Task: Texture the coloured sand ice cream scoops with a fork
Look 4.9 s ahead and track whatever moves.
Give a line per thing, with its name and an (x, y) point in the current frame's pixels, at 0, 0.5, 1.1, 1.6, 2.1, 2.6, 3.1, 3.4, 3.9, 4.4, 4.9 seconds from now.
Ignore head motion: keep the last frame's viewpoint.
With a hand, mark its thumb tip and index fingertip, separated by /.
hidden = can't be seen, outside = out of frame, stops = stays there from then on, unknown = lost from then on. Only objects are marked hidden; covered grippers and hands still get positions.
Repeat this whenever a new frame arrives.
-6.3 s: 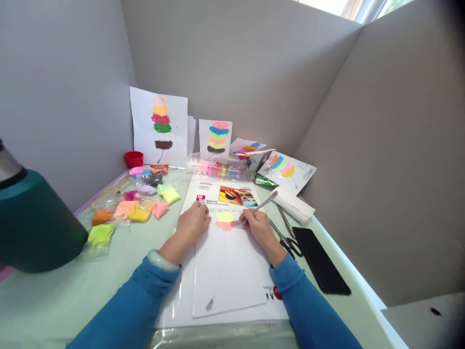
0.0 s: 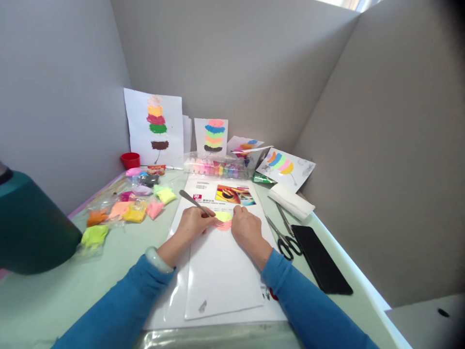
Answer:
metal fork: (200, 207) (196, 206) (192, 205) (198, 206) (196, 204) (195, 204) (197, 205) (197, 204) (193, 202) (190, 199) (195, 198)
left hand: (216, 219)/(214, 219) (213, 218)/(210, 219) (207, 218)/(206, 218) (214, 219)/(213, 217) (210, 217)/(210, 217) (211, 215)/(209, 216) (210, 216)/(209, 217) (212, 216)/(211, 216) (209, 212)/(209, 215) (204, 208)/(203, 212) (209, 210)/(207, 210)

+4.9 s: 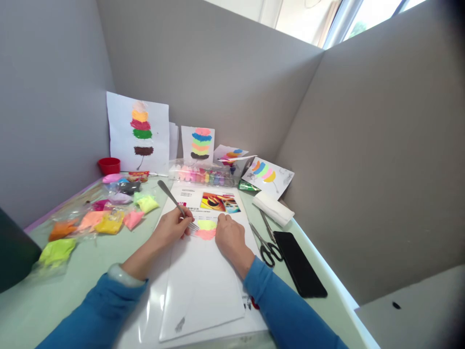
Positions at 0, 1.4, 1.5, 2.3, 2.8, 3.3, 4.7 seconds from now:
metal fork: (179, 207) (225, 218) (225, 219) (234, 213) (231, 214) (229, 215) (225, 213)
left hand: (193, 218)/(191, 218) (205, 227)/(198, 239) (205, 226)/(198, 239) (183, 223)/(187, 219) (182, 221)/(182, 219) (184, 222)/(184, 219) (204, 226)/(193, 237)
right hand: (223, 224)/(220, 222) (208, 222)/(206, 222) (205, 226)/(204, 223) (218, 212)/(219, 217) (218, 214)/(218, 218) (216, 217)/(216, 222) (211, 219)/(210, 225)

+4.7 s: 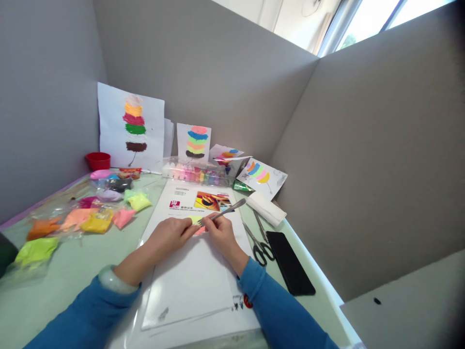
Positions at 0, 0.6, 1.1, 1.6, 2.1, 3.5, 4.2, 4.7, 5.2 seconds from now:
left hand: (197, 226)/(185, 236) (194, 221)/(186, 233) (179, 215)/(180, 219) (188, 229)/(182, 221) (188, 243)/(183, 222) stops
right hand: (205, 218)/(204, 224) (207, 217)/(206, 223) (215, 211)/(214, 219) (214, 211)/(214, 222) (212, 210)/(213, 220) (206, 217)/(204, 222) (208, 216)/(206, 219) (203, 217)/(199, 219) (203, 217)/(200, 220)

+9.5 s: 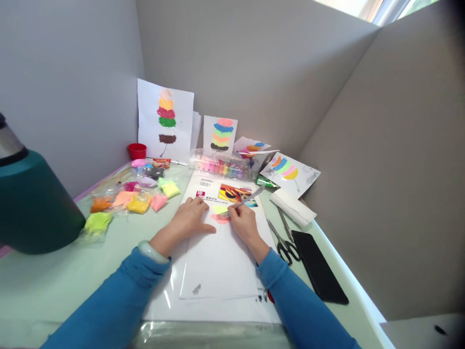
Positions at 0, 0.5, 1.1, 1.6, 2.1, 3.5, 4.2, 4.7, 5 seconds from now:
metal fork: (240, 204) (242, 204) (243, 203) (246, 203) (249, 203) (252, 202) stops
right hand: (231, 207)/(229, 211) (232, 208)/(229, 211) (233, 208)/(230, 211) (234, 208)/(232, 211) (238, 207)/(235, 210) (243, 207)/(240, 211) stops

